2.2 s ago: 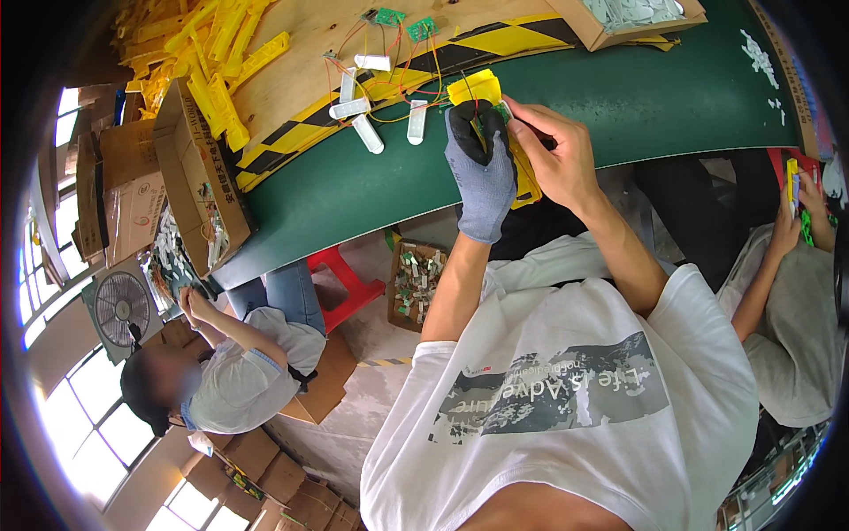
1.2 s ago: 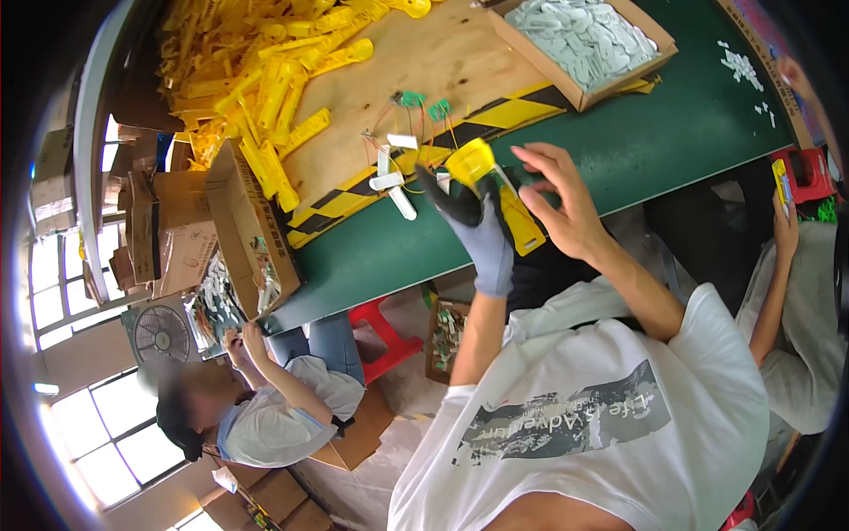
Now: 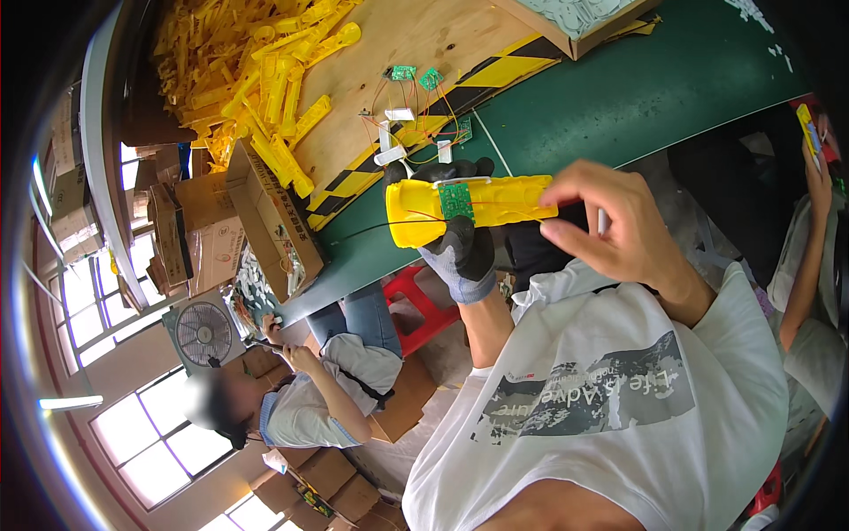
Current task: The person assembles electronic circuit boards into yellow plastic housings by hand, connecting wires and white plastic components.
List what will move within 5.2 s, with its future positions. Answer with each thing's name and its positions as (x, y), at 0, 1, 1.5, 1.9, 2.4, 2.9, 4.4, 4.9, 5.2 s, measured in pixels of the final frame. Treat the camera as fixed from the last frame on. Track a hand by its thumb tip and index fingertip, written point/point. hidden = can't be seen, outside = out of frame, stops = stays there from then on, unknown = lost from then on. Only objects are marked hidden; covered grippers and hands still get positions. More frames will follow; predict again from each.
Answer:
yellow plastic housing with fitted circuit board: (467, 206) (485, 195) (479, 187) (502, 159) (489, 164) (489, 166) (481, 180) (488, 184) (492, 171)
small white plastic cover: hidden hidden hidden hidden hidden outside hidden (548, 153) (557, 156)
left hand: (461, 224)/(393, 169) (452, 201)/(444, 150) (472, 179)/(479, 156) (483, 147)/(503, 137) (471, 142)/(496, 124) (470, 147)/(493, 127) (478, 165)/(492, 146) (468, 157)/(496, 151) (464, 147)/(494, 140)
right hand: (555, 215)/(558, 197) (502, 198)/(491, 182) (511, 176)/(510, 164) outside outside outside (530, 182)/(521, 169) (541, 156)/(546, 154) (551, 154)/(555, 152)

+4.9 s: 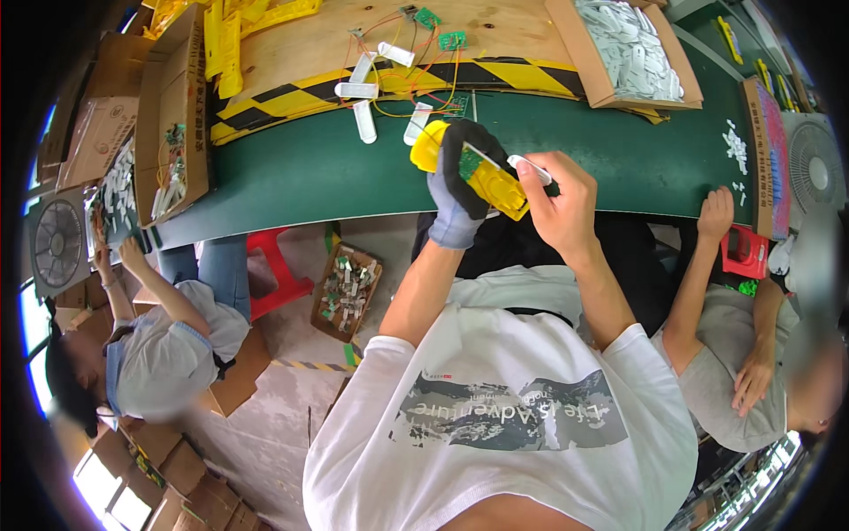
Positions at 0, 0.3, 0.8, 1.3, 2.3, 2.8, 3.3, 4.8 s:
yellow plastic housing with fitted circuit board: (472, 170) (475, 160) (482, 178) (626, 185) (692, 166) (727, 279) stops
small white plastic cover: (531, 169) (532, 174) (549, 186) (656, 207) (673, 163) (613, 147) (606, 145) (614, 155)
bunch of wired circuit boards with white parts: (170, 177) (170, 177) (170, 177) (170, 177) (190, 139) (138, 113) (531, 32) (465, 69)
left hand: (445, 132)/(475, 140) (448, 121)/(478, 129) (479, 189)/(481, 139) (538, 176)/(539, 138) (198, 144)/(179, 142) (136, 86)/(136, 87) (523, 14)/(517, 10) (455, 87)/(463, 67)
right hand: (524, 167)/(526, 168) (529, 169)/(527, 169) (543, 184)/(537, 187) (653, 208)/(639, 205) (671, 165)/(671, 162) (615, 147)/(613, 147) (606, 147)/(607, 150) (549, 148)/(570, 132)

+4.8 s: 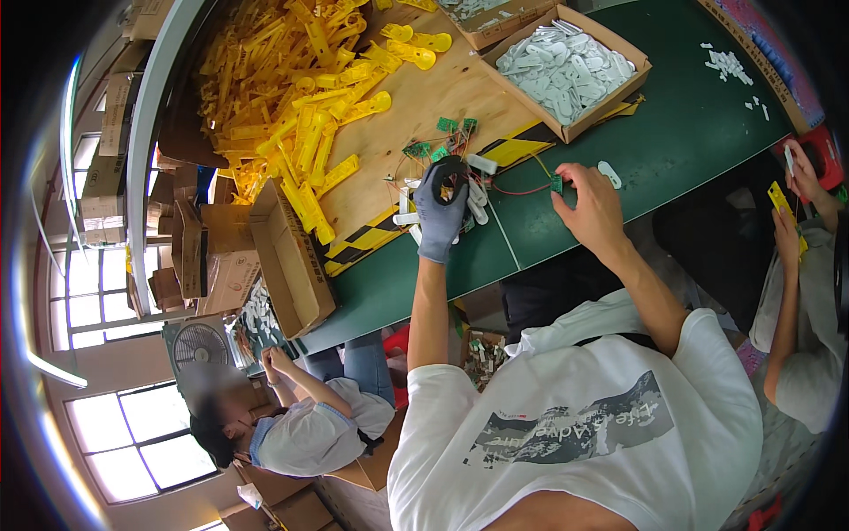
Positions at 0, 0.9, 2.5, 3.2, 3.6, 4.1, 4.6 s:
green circuit board with wires and white part: (557, 185) (598, 178) (581, 158) (583, 176) (584, 188) (602, 208) (619, 229)
bunch of yellow plastic housings: (292, 80) (292, 80) (292, 80) (292, 80) (292, 80) (322, 102) (340, 89)
left hand: (468, 187)/(464, 170) (362, 183)/(342, 180) (396, 290)/(393, 292) (474, 286)/(484, 288) (313, 233)/(297, 226) (317, 110)/(303, 112) (300, 58)/(283, 54)
right hand: (558, 195)/(563, 173) (597, 183)/(602, 168) (574, 169)/(573, 152) (585, 185)/(582, 167) (588, 198)/(586, 176) (601, 218)/(604, 197) (617, 240)/(618, 213)

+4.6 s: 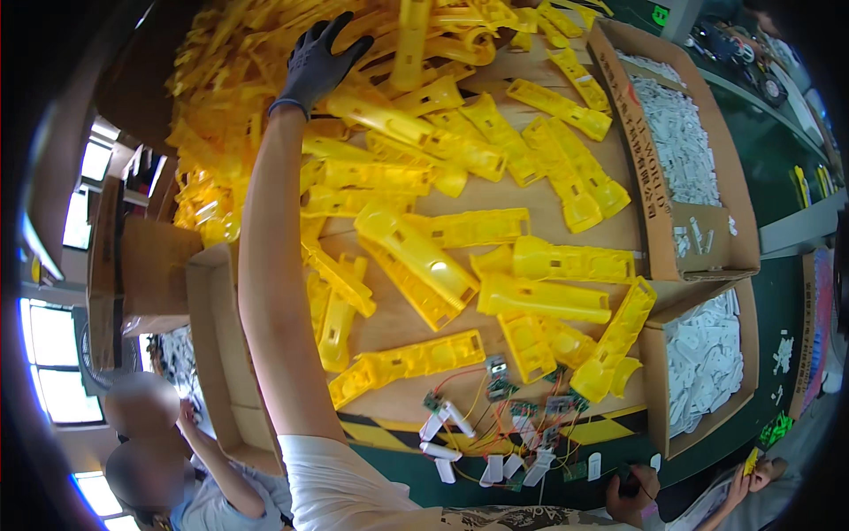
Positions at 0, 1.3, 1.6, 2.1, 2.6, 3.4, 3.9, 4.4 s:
green circuit board with wires and white part: (625, 478) (619, 487) (619, 471) (624, 482) (624, 468) (637, 458) (636, 482) (649, 491)
bunch of yellow plastic housings: (398, 126) (485, 90) (484, 144) (428, 189) (448, 194) (429, 367) stops
yellow plastic housing: (358, 381) (358, 381) (358, 381) (358, 381) (358, 381) (361, 390) outside (564, 488)
left hand: (367, 40)/(346, 16) (469, 23)/(455, 10) (462, 85)/(470, 62) (213, 87)/(180, 98) (335, 106)/(325, 94) (365, 386)/(342, 354) (395, 515)/(376, 528) (536, 502)/(569, 498)
right hand: (616, 481)/(633, 470) (608, 481)/(620, 480) (613, 474)/(622, 467) (613, 482)/(628, 472) (608, 470)/(629, 460) (625, 465)/(650, 454) (636, 490)/(649, 475) (653, 498)/(658, 485)

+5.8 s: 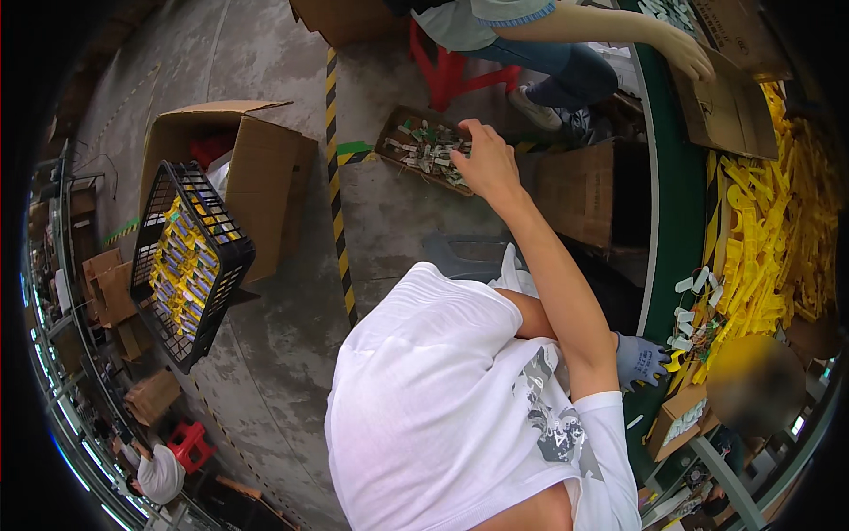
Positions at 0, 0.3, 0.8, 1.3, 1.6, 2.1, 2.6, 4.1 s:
yellow plastic housing: (675, 358) (674, 370) (671, 358) (652, 365) (662, 367) (691, 322) (670, 354) (654, 363)
green circuit board with wires and white part: hidden hidden (679, 378) (679, 420) (698, 441) (685, 407) (662, 372) (665, 373)
left hand: (640, 373)/(668, 361) (628, 398)/(658, 395) (647, 363)/(679, 323) (632, 360)/(653, 344) (639, 375)/(663, 341) (649, 341)/(683, 309) (648, 362)/(664, 342) (662, 346)/(652, 352)
right hand: (456, 149)/(464, 132) (530, 267)/(538, 233) (650, 409)/(653, 408) (664, 413)/(666, 411) (685, 439)/(689, 432) (671, 406)/(674, 388) (657, 373)/(649, 369) (655, 374)/(655, 368)

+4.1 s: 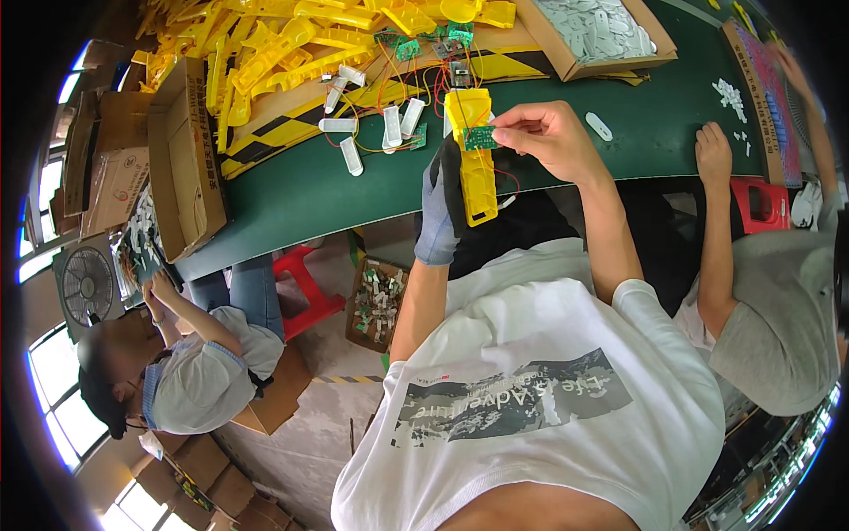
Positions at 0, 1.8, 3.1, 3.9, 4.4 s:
yellow plastic housing: (474, 155) (470, 157) (508, 156) stops
green circuit board with wires and white part: (480, 138) (469, 141) (505, 136) (502, 133) (512, 140)
left hand: (448, 143)/(475, 133) (440, 157)/(438, 137) (501, 141)/(500, 126) (505, 140)/(493, 123) (508, 151)/(502, 134)
right hand: (497, 134)/(492, 129) (485, 136)/(494, 144) (533, 140)/(533, 153) (516, 156)/(516, 123) (527, 160)/(520, 130)

